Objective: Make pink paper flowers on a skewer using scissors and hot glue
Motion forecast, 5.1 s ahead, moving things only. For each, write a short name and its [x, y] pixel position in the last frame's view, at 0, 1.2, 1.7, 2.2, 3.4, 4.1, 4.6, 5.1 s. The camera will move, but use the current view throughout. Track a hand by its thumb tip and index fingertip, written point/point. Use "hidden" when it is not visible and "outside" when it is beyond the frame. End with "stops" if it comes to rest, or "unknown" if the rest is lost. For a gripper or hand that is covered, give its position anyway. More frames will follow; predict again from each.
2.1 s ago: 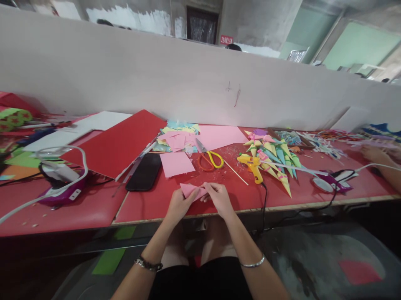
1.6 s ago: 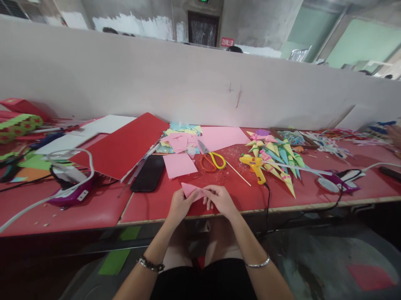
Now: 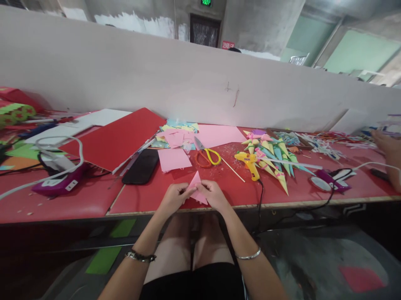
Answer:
folded pink paper triangle: [197, 188] [196, 190] [194, 189] [193, 181] [189, 151] [187, 158] [191, 152] [192, 152]
left hand: [196, 187]/[186, 199] [195, 190]/[189, 199] [189, 183]/[182, 195] [188, 174]/[177, 183] [192, 149]/[186, 156] [189, 150]/[190, 156] [196, 151]/[187, 158] [195, 150]/[189, 158]
right hand: [195, 184]/[197, 193] [195, 186]/[194, 193] [194, 184]/[194, 194] [197, 175]/[197, 175] [196, 157]/[195, 146] [194, 154]/[194, 157] [198, 151]/[199, 150] [199, 150]/[197, 149]

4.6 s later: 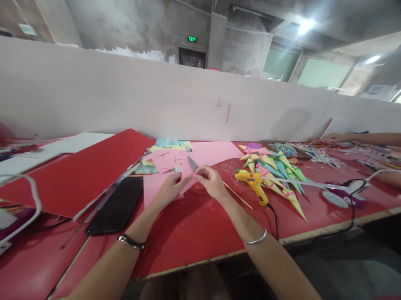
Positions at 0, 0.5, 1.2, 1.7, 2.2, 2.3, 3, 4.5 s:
left hand: [193, 176]/[182, 186] [191, 175]/[184, 185] [190, 175]/[180, 183] [189, 175]/[187, 182] [188, 176]/[186, 184] [188, 176]/[188, 185] [195, 179]/[189, 188] [185, 171]/[181, 181]
right hand: [195, 175]/[196, 174] [196, 174]/[193, 173] [200, 177]/[194, 175] [196, 180]/[190, 178] [197, 174]/[195, 177] [197, 173]/[195, 175] [195, 176]/[191, 174] [194, 173]/[192, 184]

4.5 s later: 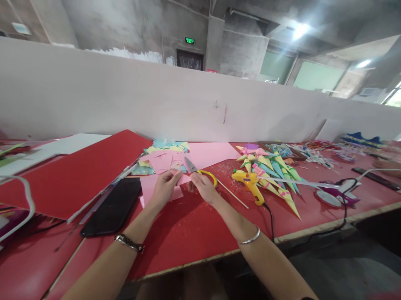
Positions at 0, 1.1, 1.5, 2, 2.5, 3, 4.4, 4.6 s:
folded pink paper triangle: [184, 178] [188, 180] [189, 181] [190, 182] [190, 182] [191, 184] [184, 179] [185, 179]
left hand: [183, 172]/[178, 182] [189, 176]/[188, 183] [189, 178]/[187, 185] [192, 179]/[189, 186] [192, 178]/[190, 185] [192, 179]/[187, 186] [177, 170]/[172, 181] [175, 170]/[171, 181]
right hand: [191, 174]/[190, 185] [190, 174]/[190, 179] [190, 176]/[191, 178] [191, 174]/[192, 178] [191, 175]/[192, 178] [191, 174]/[193, 180] [195, 181]/[198, 186] [195, 175]/[194, 180]

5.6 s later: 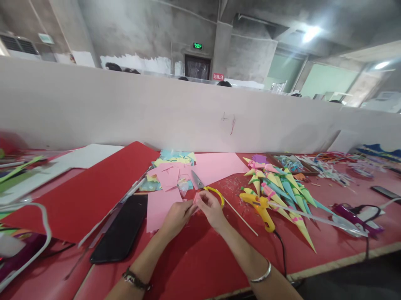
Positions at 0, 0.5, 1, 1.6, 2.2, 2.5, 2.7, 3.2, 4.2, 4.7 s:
pink square paper sheet: [162, 208] [159, 202] [165, 205] [197, 238] [189, 252] [206, 251] [212, 254] [213, 244] [214, 254] [208, 251]
left hand: [197, 204]/[190, 217] [188, 213]/[189, 206] [156, 212]/[168, 211] [183, 261]/[193, 250] [185, 252]/[177, 272] [191, 255]/[190, 242] [182, 262]/[183, 238] [196, 257]/[192, 277] [205, 276]/[208, 237] [204, 271]/[204, 229]
right hand: [197, 199]/[197, 201] [206, 192]/[205, 194] [206, 192]/[206, 188] [215, 248]/[208, 252] [227, 239]/[214, 221] [231, 264]/[213, 264] [237, 265]/[219, 266] [247, 233]/[237, 214] [230, 262]/[229, 268] [208, 241]/[212, 243]

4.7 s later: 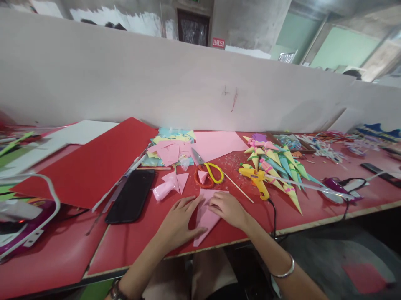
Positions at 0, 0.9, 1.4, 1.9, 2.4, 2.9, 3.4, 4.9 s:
pink square paper sheet: [207, 215] [206, 214] [206, 214] [206, 214] [206, 213] [207, 213] [210, 211] [211, 230]
left hand: [204, 230]/[203, 198] [202, 229]/[201, 195] [202, 232]/[201, 198] [201, 233]/[201, 200] [197, 239]/[206, 215] [191, 246]/[204, 213] [192, 245]/[204, 212] [202, 244]/[211, 232]
right hand: [207, 208]/[211, 210] [206, 202]/[208, 206] [206, 201]/[208, 205] [206, 201]/[209, 205] [207, 201]/[209, 205] [212, 213]/[208, 208] [209, 243]/[200, 239] [225, 254]/[211, 231]

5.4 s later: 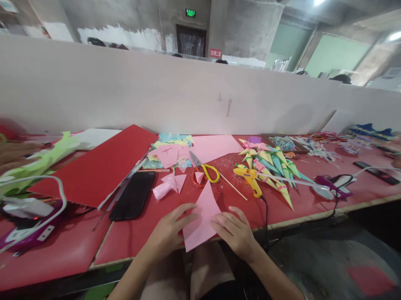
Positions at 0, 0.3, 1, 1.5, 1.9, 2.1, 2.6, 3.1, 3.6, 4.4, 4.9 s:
pink square paper sheet: [202, 219] [207, 212] [206, 209] [206, 209] [206, 210] [205, 209] [207, 206] [204, 210] [204, 211] [202, 216] [217, 216]
left hand: [187, 228]/[200, 217] [193, 231]/[204, 226] [199, 219]/[193, 225] [192, 222]/[192, 220] [194, 226]/[196, 227] [192, 222]/[186, 230] [190, 224]/[210, 218] [167, 237]/[192, 228] [162, 237]/[189, 231] [182, 232]/[191, 217] [205, 218]/[208, 212]
right hand: [219, 226]/[208, 224] [218, 225]/[209, 220] [210, 216]/[214, 216] [214, 215]/[215, 215] [216, 220]/[215, 220] [212, 215]/[218, 218] [211, 212]/[218, 217] [209, 221]/[203, 209] [223, 228]/[215, 216] [209, 219]/[201, 213] [222, 203]/[216, 211]

